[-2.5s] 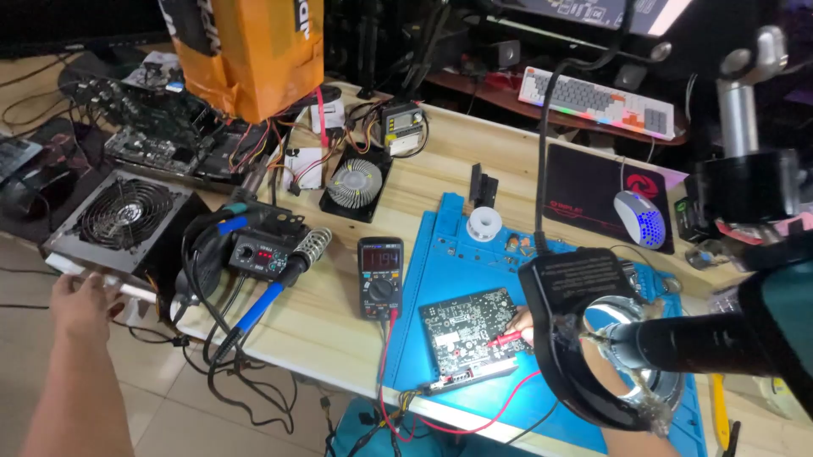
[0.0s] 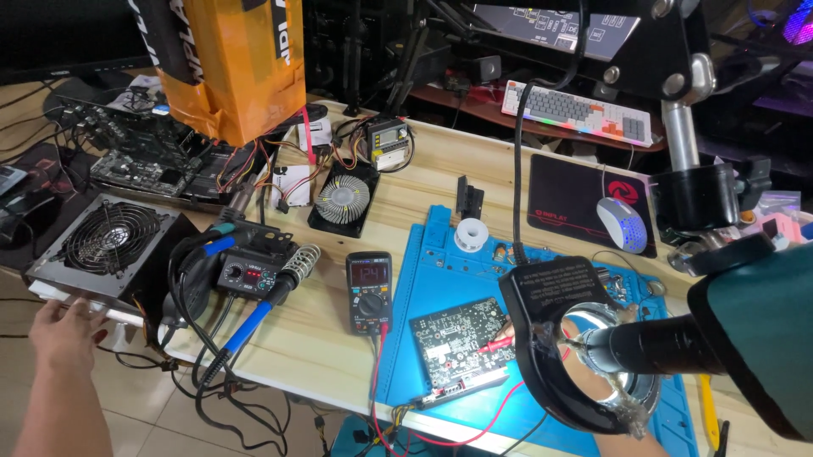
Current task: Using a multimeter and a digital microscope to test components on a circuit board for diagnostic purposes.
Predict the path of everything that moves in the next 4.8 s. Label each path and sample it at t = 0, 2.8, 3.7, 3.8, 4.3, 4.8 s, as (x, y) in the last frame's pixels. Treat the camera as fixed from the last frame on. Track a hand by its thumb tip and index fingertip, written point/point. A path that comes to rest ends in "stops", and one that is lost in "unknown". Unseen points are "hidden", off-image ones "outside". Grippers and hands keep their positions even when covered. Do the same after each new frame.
red multimeter probe: hidden (524, 330) (567, 340) (566, 342) stops
left hand: (84, 304)/(56, 300) outside (446, 405)/(438, 394) stops

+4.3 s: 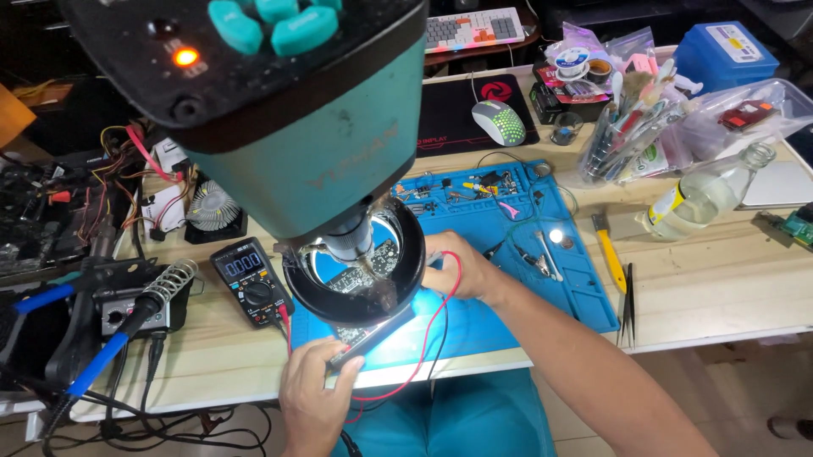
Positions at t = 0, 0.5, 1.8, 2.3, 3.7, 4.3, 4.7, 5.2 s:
right hand: (405, 269)/(414, 280) (408, 270)/(407, 279) (406, 272)/(411, 281) (408, 272)/(405, 280) (407, 272)/(425, 278) (410, 273)/(407, 286) (407, 271)/(394, 279) (412, 272)/(404, 284)

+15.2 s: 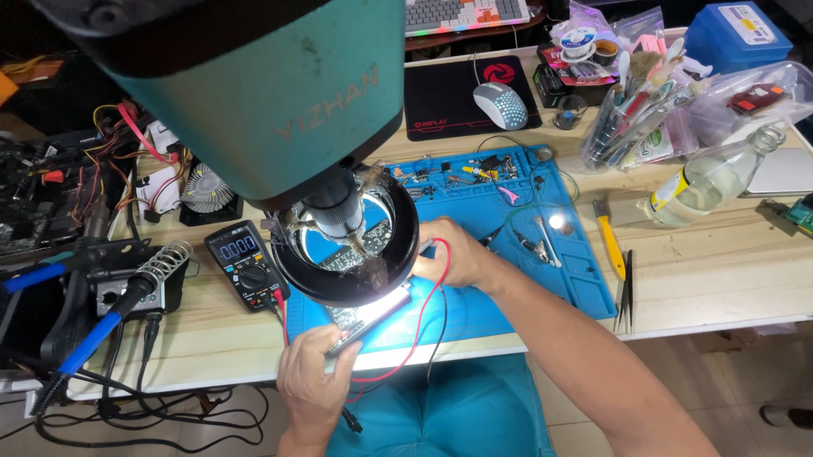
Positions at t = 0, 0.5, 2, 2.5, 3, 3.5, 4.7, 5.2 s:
right hand: (405, 258)/(388, 266) (401, 248)/(394, 261) (394, 268)/(382, 255) (396, 270)/(403, 272) (405, 267)/(393, 275) (400, 267)/(384, 271) (400, 269)/(389, 272) (402, 267)/(391, 272)

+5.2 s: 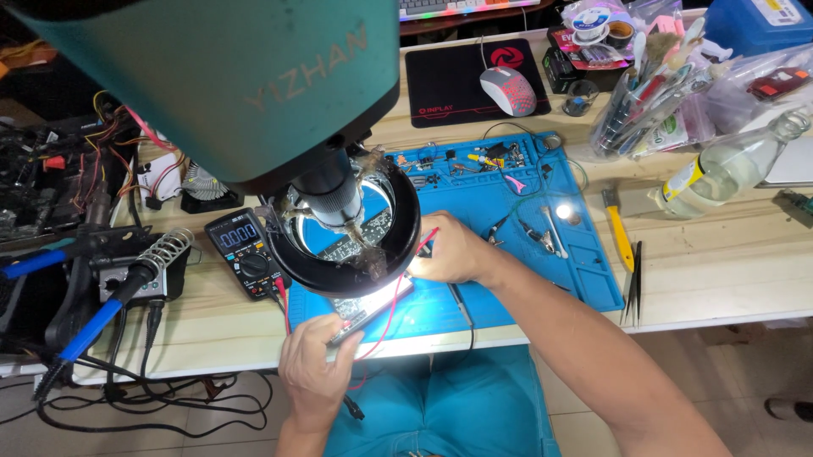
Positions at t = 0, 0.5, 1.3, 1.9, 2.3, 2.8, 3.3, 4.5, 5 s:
red multimeter probe: (426, 241) (425, 241) (426, 240) (427, 241) (427, 241) (425, 242) (424, 243) hidden (408, 193)
right hand: (404, 257)/(392, 262) (402, 259)/(389, 263) (402, 260)/(390, 263) (402, 258)/(393, 263) (405, 259)/(398, 264) (409, 258)/(386, 259) (411, 258)/(397, 265) (405, 234)/(404, 222) (406, 214)/(406, 205)

